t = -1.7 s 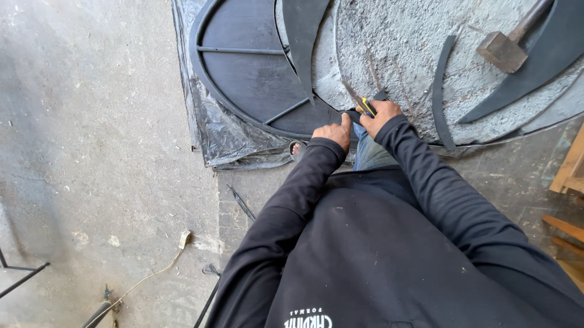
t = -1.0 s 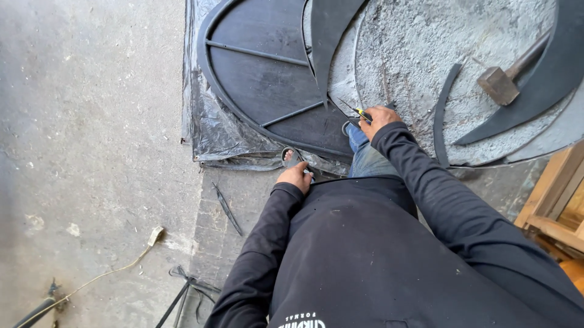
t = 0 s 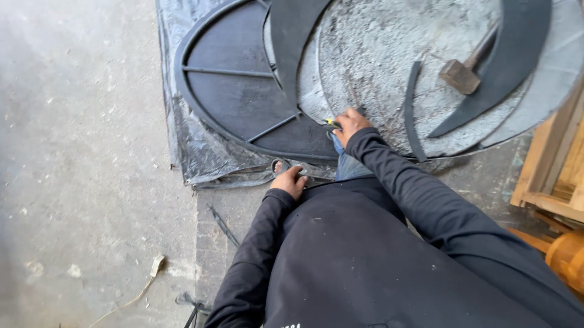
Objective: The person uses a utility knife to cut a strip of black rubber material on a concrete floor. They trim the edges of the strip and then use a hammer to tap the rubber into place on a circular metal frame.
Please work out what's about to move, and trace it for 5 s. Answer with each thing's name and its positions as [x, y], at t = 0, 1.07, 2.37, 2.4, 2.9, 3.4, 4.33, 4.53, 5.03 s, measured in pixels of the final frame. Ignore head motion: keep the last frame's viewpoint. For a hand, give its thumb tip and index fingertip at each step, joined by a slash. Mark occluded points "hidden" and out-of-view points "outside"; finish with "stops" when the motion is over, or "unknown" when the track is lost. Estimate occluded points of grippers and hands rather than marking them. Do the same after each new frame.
yellow and black utility knife: [331, 123] [379, 116] [376, 136] [377, 136] [375, 135] [368, 126] [349, 124] [343, 115] [395, 76]
short black rubber piece: [328, 128] [352, 128] [355, 125] [355, 124] [355, 127] [348, 119] [341, 128] [323, 124] [272, 110]
left hand: [305, 180]/[302, 170] [355, 127]/[351, 122] [350, 121]/[350, 126] [350, 122]/[350, 127] [352, 123]/[349, 127] [344, 117]/[341, 122] [337, 134]/[333, 131] [336, 132]/[331, 130] [273, 104]/[275, 101]
right hand: [336, 132]/[337, 123] [359, 125]/[364, 121] [376, 145]/[372, 131] [376, 145]/[372, 131] [373, 143]/[371, 132] [366, 135]/[362, 128] [349, 127]/[341, 110] [346, 115]/[341, 103] [398, 85]/[400, 64]

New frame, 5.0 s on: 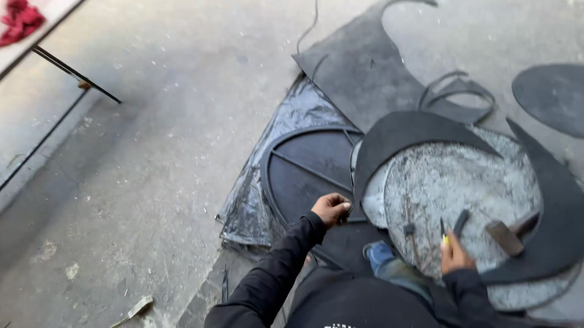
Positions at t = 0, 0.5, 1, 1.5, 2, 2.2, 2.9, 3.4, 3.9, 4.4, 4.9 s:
yellow and black utility knife: [445, 240] [494, 243] [494, 243] [494, 243] [494, 243] [494, 243] [494, 243] [494, 243] [494, 243] [502, 243] [454, 270]
long curved black rubber strip: [460, 223] [460, 223] [460, 223] [460, 223] [460, 223] [460, 223] [480, 245] [476, 247] [424, 227] [404, 227] [371, 229]
short black rubber piece: [346, 211] [396, 253] [409, 237] [400, 242] [403, 245] [403, 244] [417, 247] stops
left hand: [349, 207]/[350, 207] [388, 252]/[383, 248] [334, 266]/[327, 267] [275, 326]/outside [286, 302]/[282, 304] [279, 310]/[274, 313] [283, 294]/[279, 295] [296, 272]/[291, 272] [361, 244]/[364, 242] [328, 236]/[332, 235] [309, 240]/[310, 241]
right hand: [446, 249]/[451, 234] [407, 260]/[407, 241] [411, 241]/[406, 232] [410, 253]/[403, 247] [409, 255]/[409, 253] [409, 258]/[406, 254] [459, 277]/[466, 270] [460, 290]/[460, 286] [413, 281]/[410, 269] [500, 270]/[508, 252] [451, 289]/[450, 279]

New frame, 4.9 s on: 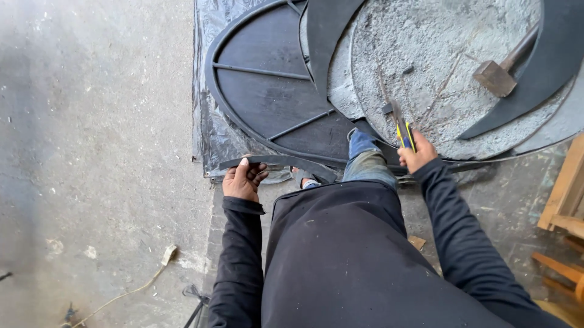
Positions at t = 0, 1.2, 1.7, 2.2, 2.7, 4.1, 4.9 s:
yellow and black utility knife: [402, 130] [362, 130] [344, 173] [371, 162] [373, 160] [420, 133] [403, 136]
long curved black rubber strip: [283, 160] [265, 190] [283, 188] [295, 200] [294, 192] [391, 132] [390, 133]
left hand: [244, 161]/[246, 160] [242, 170]/[242, 173] [260, 167]/[254, 160] [269, 161]/[266, 164] [268, 163]/[263, 156] [349, 127]/[346, 119] [356, 135]/[356, 122]
right hand: [401, 146]/[400, 136] [364, 146]/[367, 137] [337, 181]/[337, 173] [359, 175]/[360, 163] [359, 171]/[361, 160] [413, 148]/[424, 147] [401, 147]/[408, 139]

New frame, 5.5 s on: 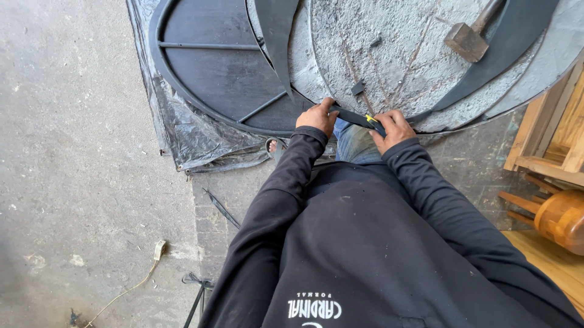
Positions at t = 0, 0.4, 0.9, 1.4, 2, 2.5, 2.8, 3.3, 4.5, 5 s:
yellow and black utility knife: [373, 122] [369, 123] [365, 125] [364, 126] [363, 126] [364, 124] [365, 121] [366, 117] [356, 124] [355, 122]
long curved black rubber strip: [367, 122] [367, 123] [367, 126] [368, 127] [367, 127] [368, 126] [367, 126] [365, 122] [384, 123] [384, 122]
right hand: [372, 132]/[376, 117] [371, 129]/[370, 119] [369, 130]/[367, 121] stops

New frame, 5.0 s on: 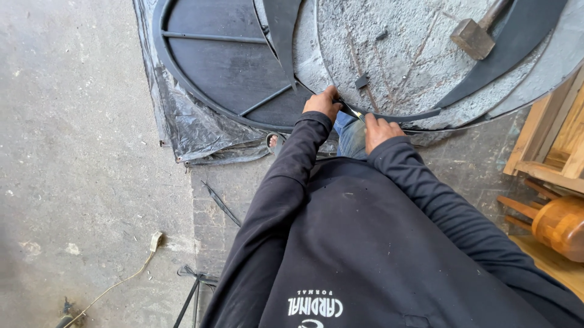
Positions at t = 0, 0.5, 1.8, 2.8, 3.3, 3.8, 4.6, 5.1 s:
yellow and black utility knife: [360, 117] [359, 117] [365, 129] [387, 121] [404, 82] [422, 43] [401, 89] [402, 85]
long curved black rubber strip: [389, 118] [388, 120] [377, 128] [377, 130] hidden hidden [427, 70] [427, 70]
left hand: [339, 106]/[335, 99] [339, 106]/[335, 101] [335, 105]/[331, 101] [335, 110]/[331, 104] [330, 106]/[323, 100] [294, 92]/[297, 84] [330, 98]/[332, 98] [339, 106]/[333, 105]
right hand: [368, 131]/[369, 114] [371, 133]/[371, 115] [373, 139]/[377, 130] [382, 137]/[391, 121] unknown

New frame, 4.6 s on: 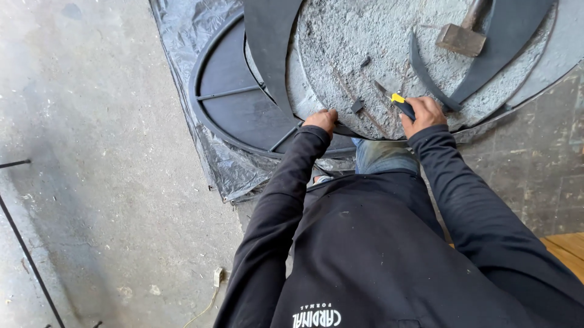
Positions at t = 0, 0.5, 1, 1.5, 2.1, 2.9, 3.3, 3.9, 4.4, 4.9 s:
yellow and black utility knife: [399, 101] [395, 99] [401, 102] [401, 102] [401, 102] [401, 102] [401, 102] [381, 100] [377, 121] [351, 143]
left hand: [330, 124]/[333, 123] [340, 130]/[334, 129] [335, 149]/[338, 131] [329, 151]/[332, 127] [329, 150]/[329, 128] [327, 149]/[329, 130] [328, 138]/[328, 127] [330, 133]/[329, 130] [331, 140]/[329, 136] [332, 140]/[329, 135]
right hand: [402, 114]/[407, 97] [397, 111]/[402, 92] [353, 152]/[346, 132] [350, 152]/[346, 132] [346, 144]/[338, 126] [343, 142]/[334, 128] [335, 131]/[334, 124] [376, 110]/[374, 101] [376, 135]/[378, 119] [349, 153]/[351, 141]

